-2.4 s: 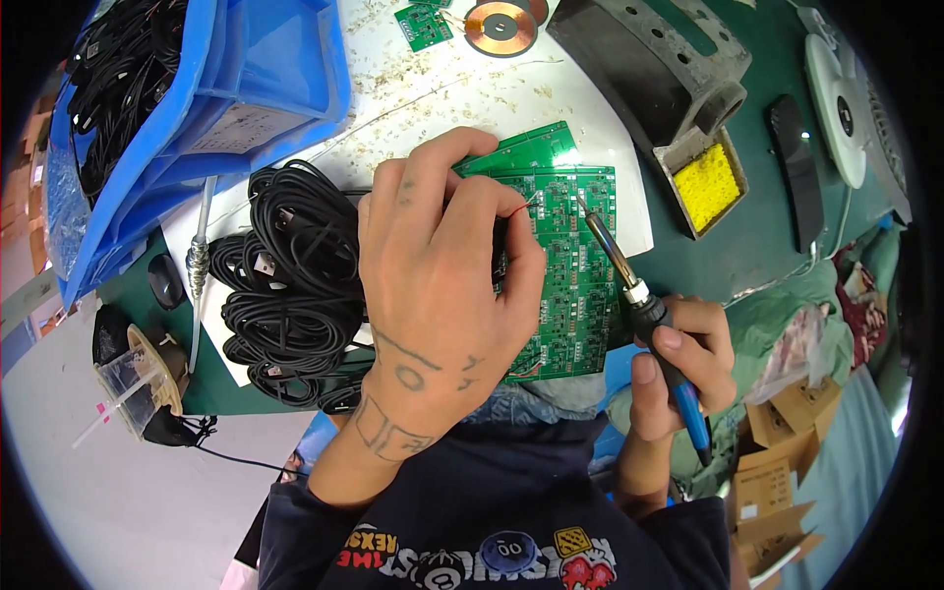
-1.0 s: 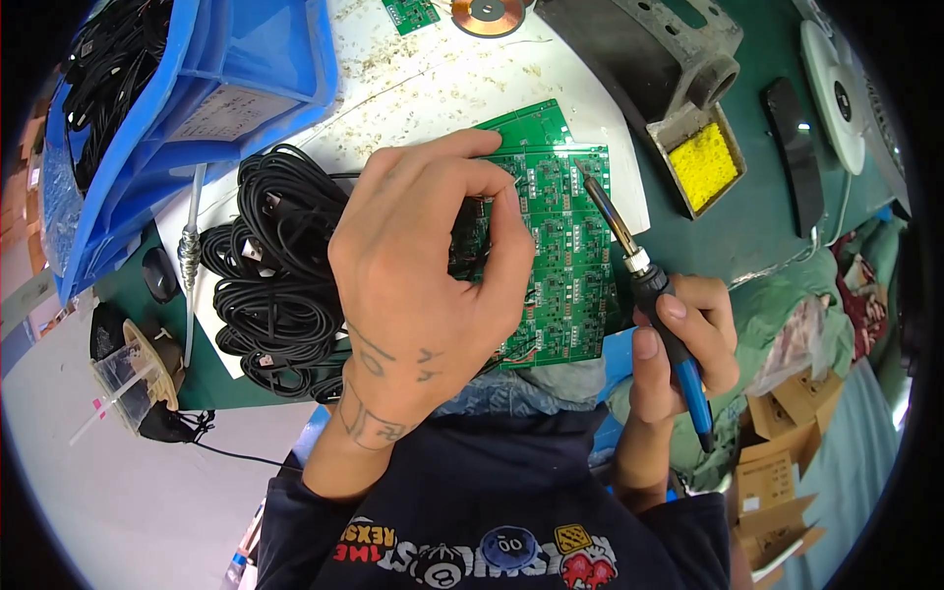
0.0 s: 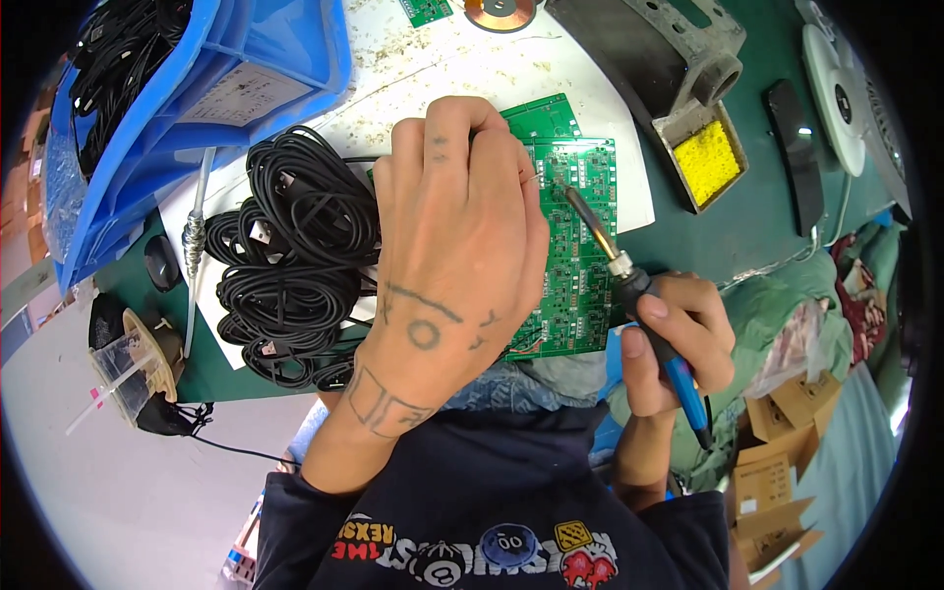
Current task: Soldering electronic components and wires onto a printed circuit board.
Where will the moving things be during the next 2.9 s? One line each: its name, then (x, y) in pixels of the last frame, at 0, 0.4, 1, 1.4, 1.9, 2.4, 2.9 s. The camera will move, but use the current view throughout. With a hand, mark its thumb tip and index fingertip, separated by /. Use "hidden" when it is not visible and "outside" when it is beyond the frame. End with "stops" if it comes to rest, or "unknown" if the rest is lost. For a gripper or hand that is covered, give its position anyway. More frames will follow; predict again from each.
blue and black soldering iron: (633, 289) (617, 290) (612, 293) (652, 293) (655, 285) (652, 283) (627, 290)
right hand: (624, 327)/(639, 293) (604, 332)/(607, 304) (606, 335)/(606, 308) (629, 338)/(635, 308) (630, 337)/(641, 302) (623, 339)/(633, 305) (612, 340)/(617, 304)

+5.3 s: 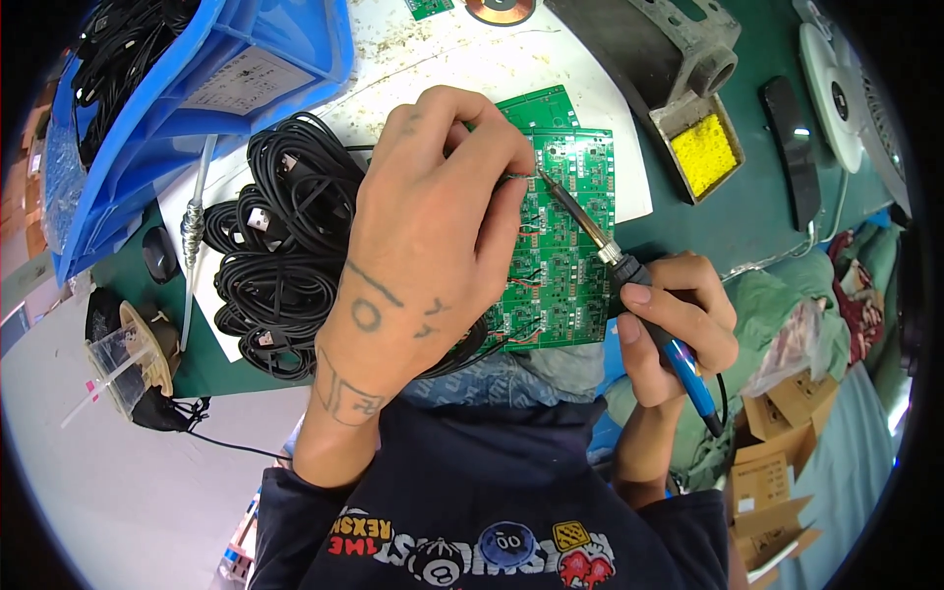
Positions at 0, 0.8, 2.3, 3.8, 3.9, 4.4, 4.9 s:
left hand: (495, 192)/(506, 174) (493, 187)/(510, 172) (503, 197)/(507, 186) (506, 183)/(500, 186) (506, 182)/(499, 186) (493, 168)/(488, 168) (490, 167)/(491, 163)
right hand: (611, 327)/(619, 287) (611, 324)/(617, 292) (627, 319)/(636, 281) (613, 324)/(617, 288) (614, 324)/(617, 287) (630, 319)/(640, 278) (618, 317)/(623, 279)

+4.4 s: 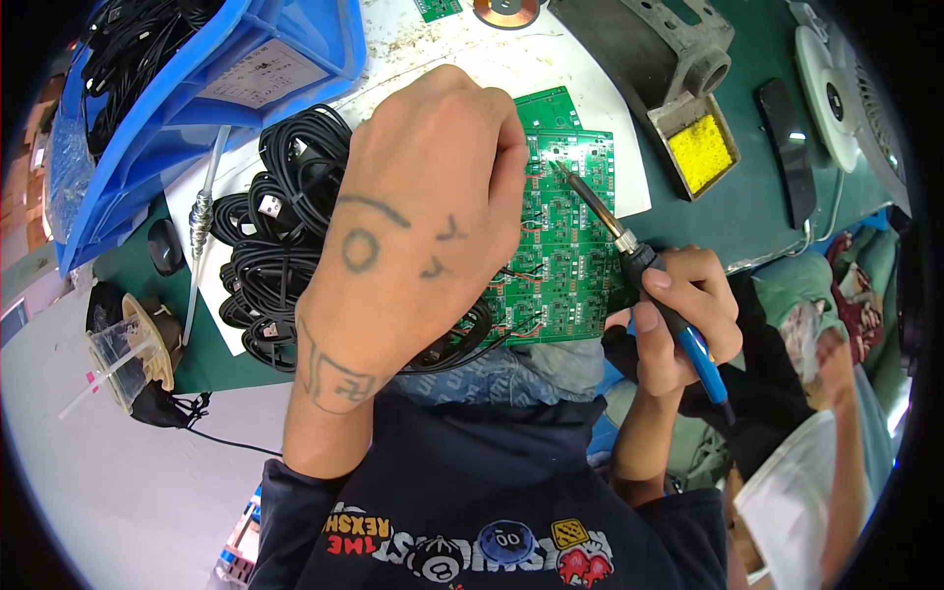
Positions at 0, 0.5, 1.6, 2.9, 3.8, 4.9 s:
blue and black soldering iron: (640, 265) (628, 263) (661, 276) (632, 270) (641, 275) (620, 266)
left hand: (495, 164)/(490, 164) (491, 164)/(493, 160) (497, 174)/(510, 167) (508, 201)/(508, 197) (511, 191)/(516, 186) (509, 191)/(515, 185)
right hand: (630, 312)/(639, 271) (618, 310)/(622, 272) (631, 301)/(635, 267) (623, 317)/(629, 278) (625, 319)/(629, 284) (610, 314)/(615, 278)

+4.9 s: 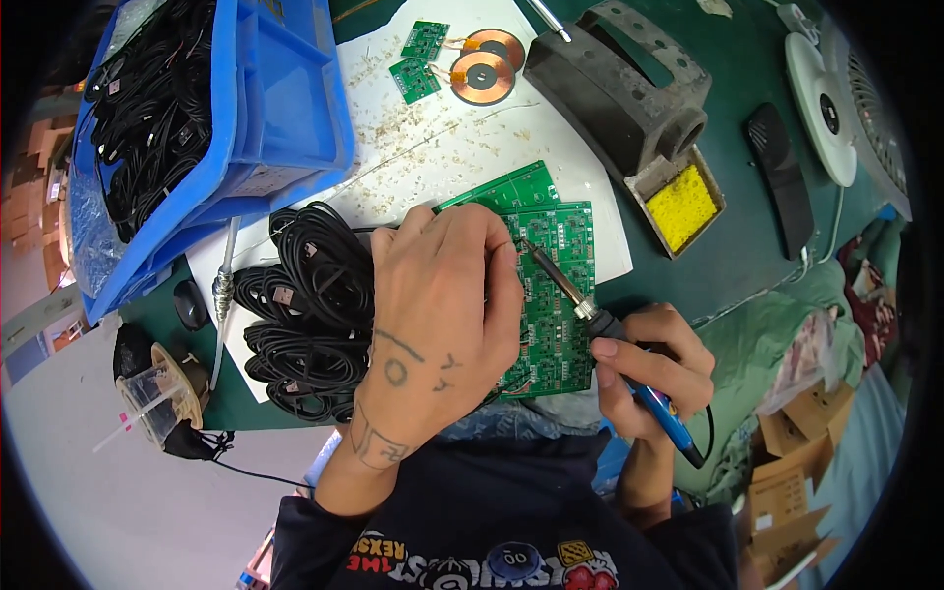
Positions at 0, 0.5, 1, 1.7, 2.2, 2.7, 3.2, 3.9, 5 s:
blue and black soldering iron: (603, 326) (612, 322) (603, 322) (619, 318) (610, 323) (602, 324) (619, 323) (626, 316) (625, 340)
coiled black USB cable: (322, 260) (321, 259) (320, 259) (323, 257) (324, 258) (323, 257) (323, 256) (314, 261) (323, 280)
right hand: (595, 369)/(596, 339) (601, 364)/(602, 337) (593, 363)/(588, 336) (599, 364)/(598, 337) (601, 364)/(602, 336) (594, 375)/(590, 341) (601, 370)/(596, 345) (615, 366)/(620, 336) (603, 362)/(604, 336)

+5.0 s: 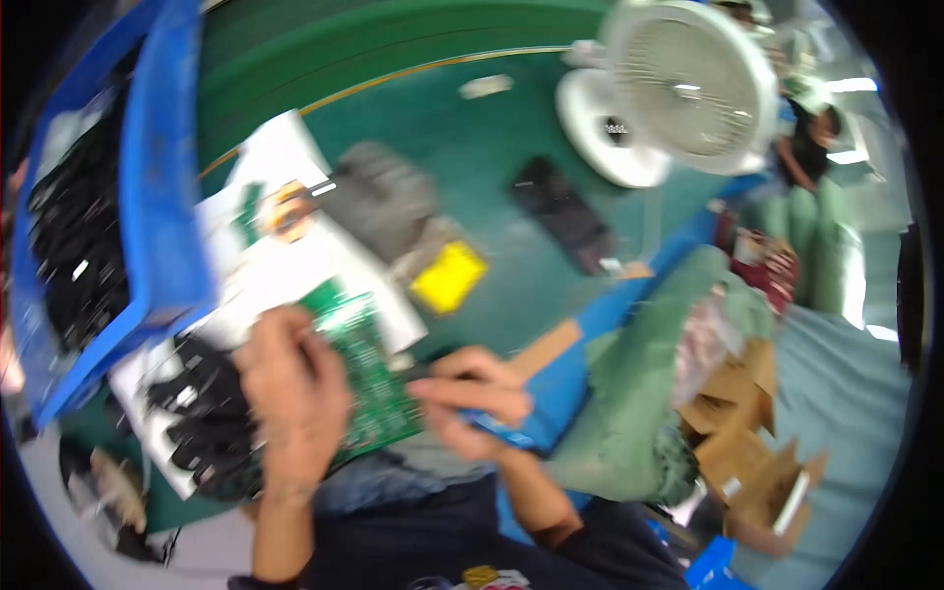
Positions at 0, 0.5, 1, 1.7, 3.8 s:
blue and black soldering iron: (435, 386) (430, 368) (430, 366) (427, 368) (413, 378)
left hand: (311, 350)/(307, 327) (324, 350)/(315, 314) (325, 340)/(306, 309) (333, 337)/(316, 301) unknown

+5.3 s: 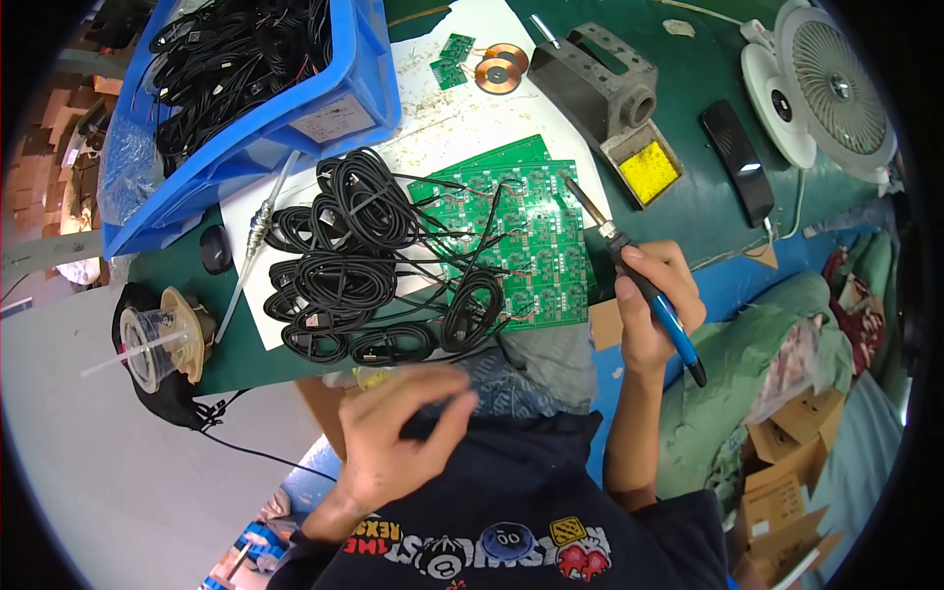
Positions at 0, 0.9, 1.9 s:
coiled black USB cable: hidden (221, 105) (192, 85)
left hand: (469, 404)/(460, 373) (254, 104)/(251, 89) (175, 103)/(191, 97)

